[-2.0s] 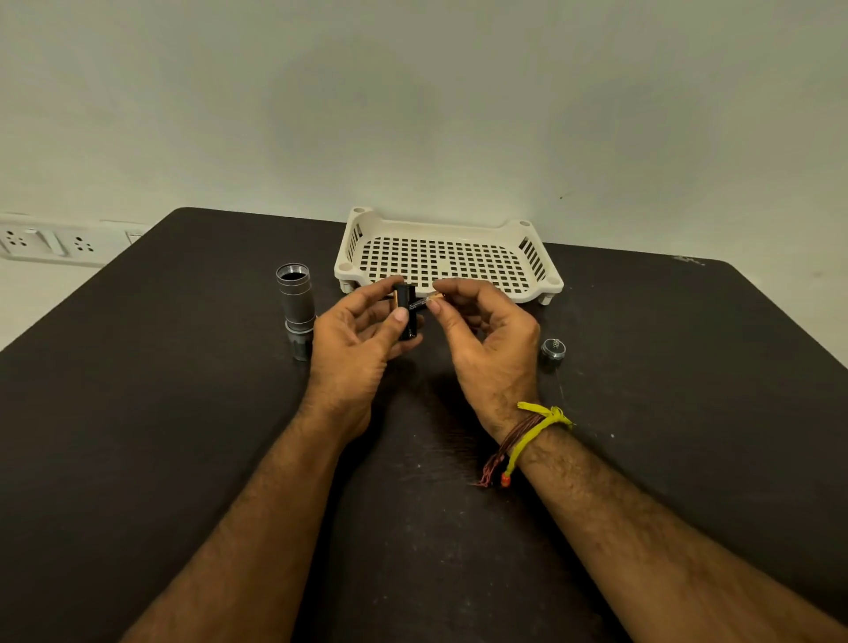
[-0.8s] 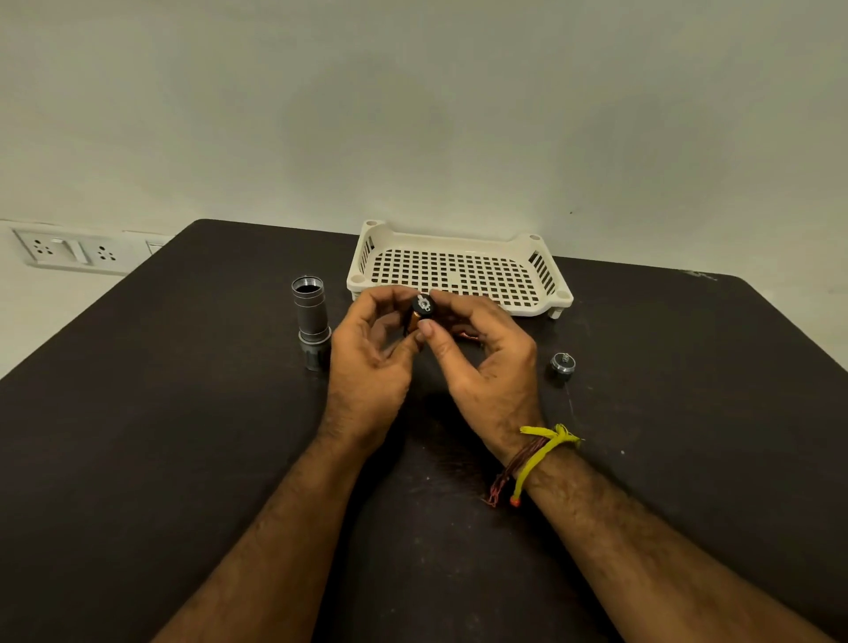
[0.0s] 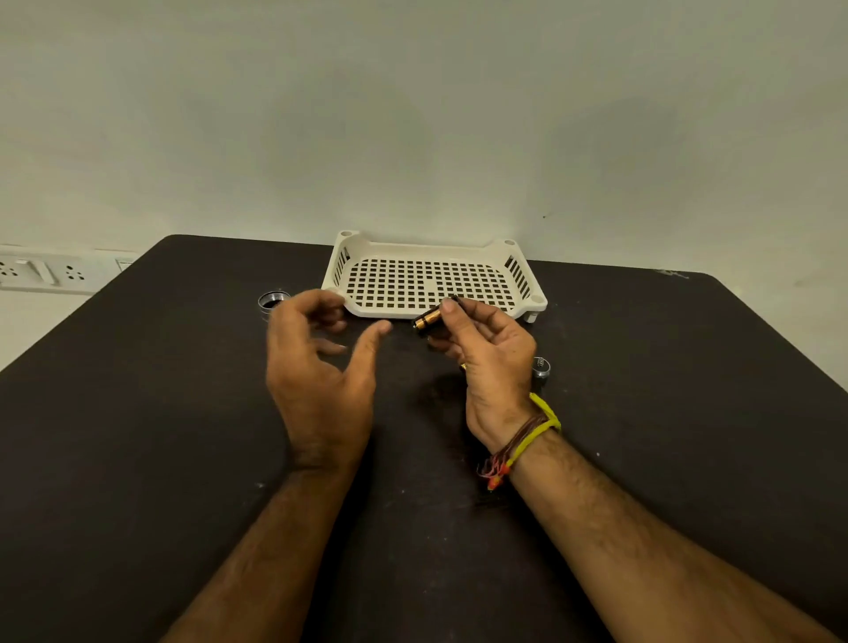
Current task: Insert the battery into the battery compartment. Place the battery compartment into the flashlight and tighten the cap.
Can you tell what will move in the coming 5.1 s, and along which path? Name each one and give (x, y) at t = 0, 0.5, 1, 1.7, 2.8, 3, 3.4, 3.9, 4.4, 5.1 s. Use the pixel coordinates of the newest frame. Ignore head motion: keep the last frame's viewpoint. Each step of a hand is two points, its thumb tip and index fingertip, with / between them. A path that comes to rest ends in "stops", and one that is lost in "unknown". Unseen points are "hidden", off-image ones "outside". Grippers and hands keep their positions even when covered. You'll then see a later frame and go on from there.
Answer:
silver flashlight body: (274, 305) (274, 305) (341, 331) (341, 337) (344, 334) (347, 336) (360, 342) (392, 375) (406, 373) (392, 365)
black cylindrical battery holder: (436, 317) (425, 316) (445, 308) (408, 322) (373, 310) (369, 313) (385, 325) (417, 345) (419, 346) (419, 337)
silver flashlight tail cap: (541, 370) (541, 370) (541, 370) (541, 370) (541, 370) (541, 370) (541, 370) (541, 370) (516, 337) (464, 333)
left hand: (386, 322)/(331, 297) (316, 315)/(247, 302) (377, 331)/(353, 296) (379, 343)/(364, 304) (391, 333)/(365, 297) (388, 336)/(363, 298) (395, 347)/(381, 307) (419, 368)/(418, 327) (416, 368)/(415, 324) (421, 372)/(403, 328)
right hand: (442, 307)/(451, 303) (415, 318)/(436, 304) (432, 306)/(452, 295) (405, 327)/(408, 304) (495, 295)/(485, 291) (494, 294)/(483, 288) (478, 298)/(470, 293) (520, 362)/(540, 336) (500, 335)/(510, 313) (453, 341)/(472, 310)

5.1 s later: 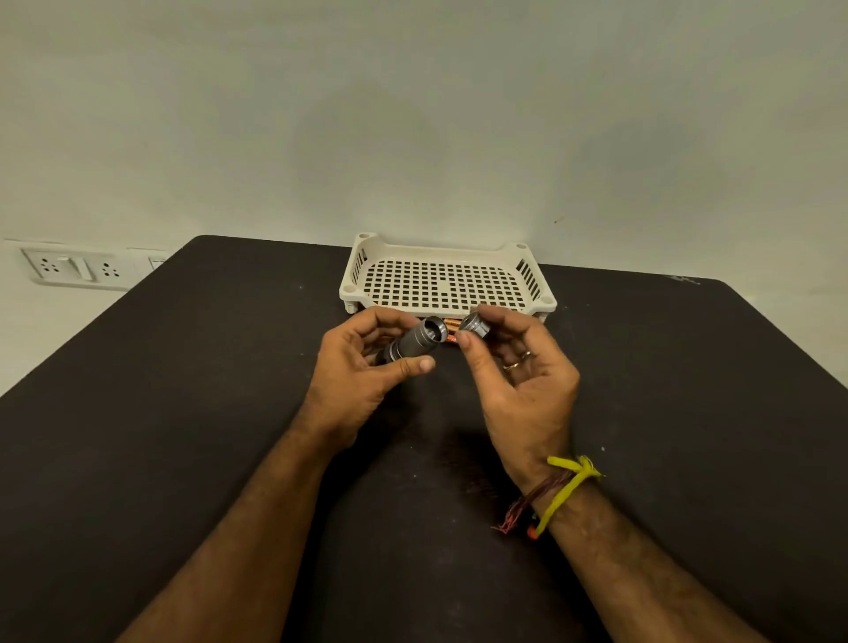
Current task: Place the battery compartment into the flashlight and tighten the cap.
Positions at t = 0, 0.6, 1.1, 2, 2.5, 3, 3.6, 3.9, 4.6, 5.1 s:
silver flashlight body: (409, 345) (407, 349) (405, 342) (400, 325) (409, 329) (416, 338) (404, 330) stops
silver flashlight tail cap: (474, 326) (451, 343) (463, 337) (463, 325) (469, 333) (476, 350) (460, 339) (462, 344) (461, 340) (463, 336)
left hand: (433, 364)/(417, 323) (434, 371)/(424, 330) (414, 348)/(388, 294) (395, 319)/(390, 300) (402, 321)/(400, 300) (413, 333)/(406, 309) (397, 322)/(391, 304) stops
right hand: (464, 335)/(483, 307) (443, 354)/(451, 317) (453, 354)/(468, 319) (469, 329)/(459, 359) (466, 338)/(482, 327) (475, 328)/(474, 331) (455, 350)/(460, 329) (447, 356)/(456, 326) (450, 349)/(455, 332) (456, 347)/(466, 324)

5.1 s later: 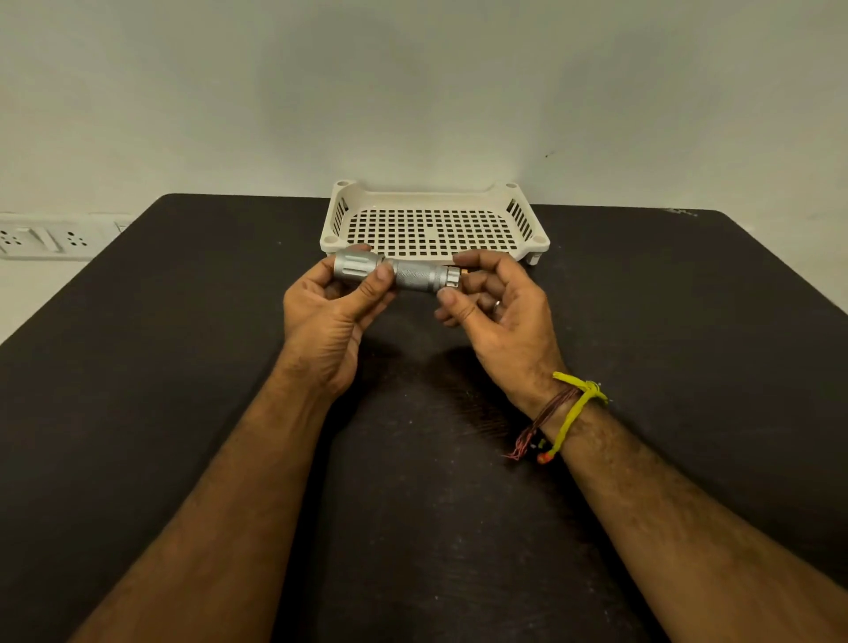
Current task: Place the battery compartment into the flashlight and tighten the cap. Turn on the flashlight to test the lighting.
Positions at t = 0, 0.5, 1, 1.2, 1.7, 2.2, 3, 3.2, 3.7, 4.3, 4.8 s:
silver flashlight body: (391, 272) (391, 271) (393, 271) (397, 274) (399, 273) (403, 273) (440, 288) (449, 295) (454, 299) (449, 301) (447, 306)
silver flashlight tail cap: (452, 277) (451, 277) (452, 277) (456, 281) (459, 277) (463, 274) (497, 282) stops
left hand: (385, 270)/(373, 248) (384, 272)/(370, 248) (387, 274)/(371, 247) (391, 276)/(376, 250) (395, 278)/(376, 252) (400, 280)/(379, 253) (457, 308)/(415, 270) (468, 317)/(430, 275) (265, 250)/(349, 231) (265, 248)/(349, 226) (286, 245)/(360, 226)
right hand: (446, 291)/(455, 266) (451, 283)/(453, 273) (445, 286)/(448, 270) (450, 282)/(449, 277) (452, 278)/(450, 277) (458, 277)/(453, 272) (487, 263)/(492, 274) (488, 266)/(502, 284) (487, 270)/(500, 282) (485, 273)/(500, 285) (483, 277)/(499, 289)

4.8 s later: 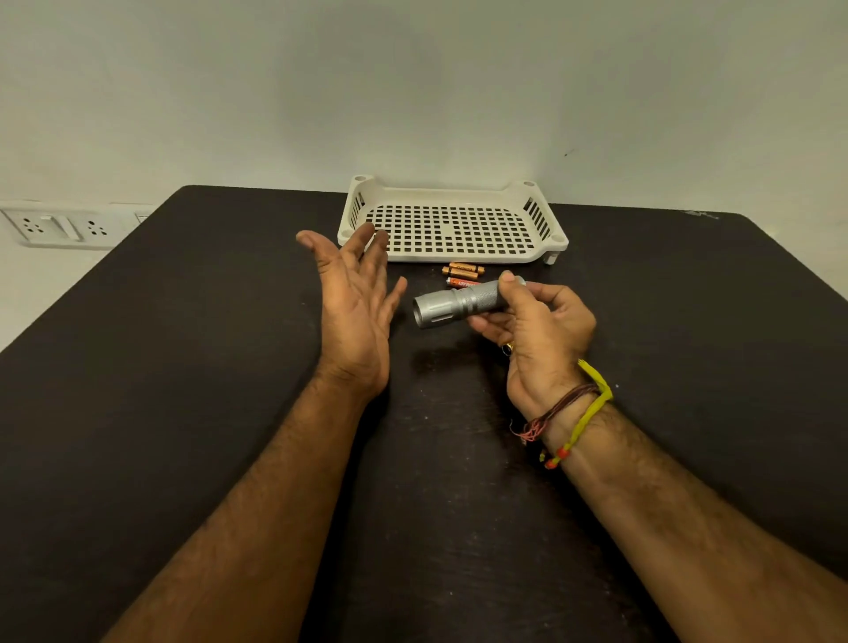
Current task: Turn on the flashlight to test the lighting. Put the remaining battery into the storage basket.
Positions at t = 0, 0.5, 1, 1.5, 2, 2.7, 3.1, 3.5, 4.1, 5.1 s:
silver flashlight body: (464, 302) (476, 293) (480, 292) (479, 296) (487, 288) (464, 259) (416, 236) (297, 235) (267, 216) (270, 221)
silver flashlight tail cap: (519, 284) (533, 281) (539, 277) (536, 280) (543, 271) (479, 215) (413, 189) (289, 195) (257, 178) (257, 177)
left hand: (307, 237)/(379, 220) (282, 228)/(381, 218) (282, 229)/(379, 218) (284, 237)/(375, 224) (455, 282)/(456, 276) (462, 314)/(463, 276) (431, 283)/(415, 252) (322, 268)/(297, 252) (286, 243)/(265, 234) (380, 276)/(371, 262)
right hand: (501, 275)/(517, 286) (517, 269)/(536, 279) (523, 266)/(540, 276) (519, 269)/(533, 280) (524, 261)/(545, 266) (518, 249)/(516, 232) (498, 262)/(491, 270) (450, 286)/(458, 298) (441, 278)/(464, 291) (545, 250)/(528, 269)

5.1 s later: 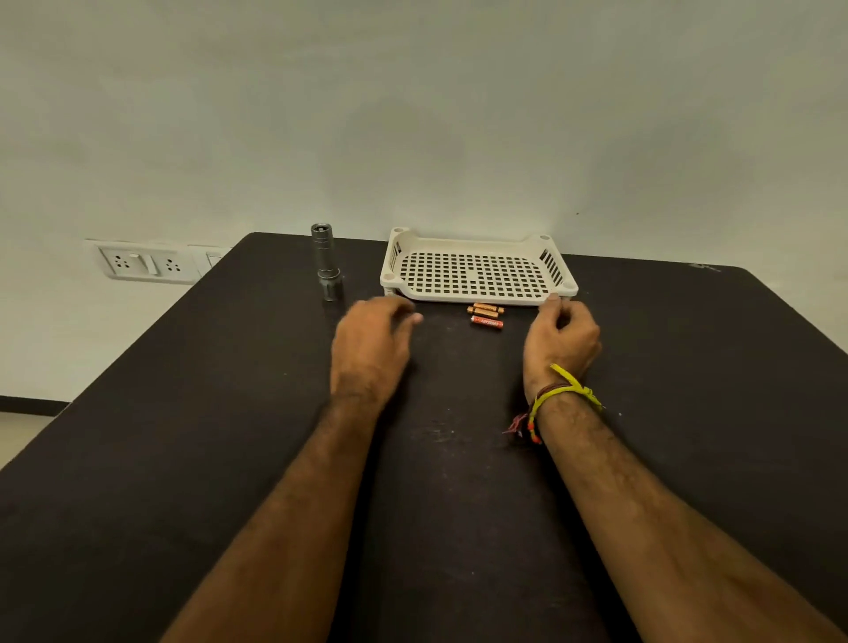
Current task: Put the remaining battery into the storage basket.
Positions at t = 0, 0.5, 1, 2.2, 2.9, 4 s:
red battery: (486, 322) (485, 322) (442, 322) (444, 319) (440, 315) (435, 270)
pair of copper-colored batteries: (485, 310) (485, 310) (482, 308) (475, 321) (480, 319) (490, 274)
left hand: (417, 313)/(409, 301) (489, 320)/(488, 303) (444, 329)/(437, 330) (447, 327)/(441, 321) (445, 316)/(437, 314) (440, 269)/(428, 268)
right hand: (557, 295)/(542, 311) (504, 311)/(498, 304) (490, 315)/(495, 302) (471, 323)/(475, 306) (477, 318)/(482, 315) (486, 271)/(490, 268)

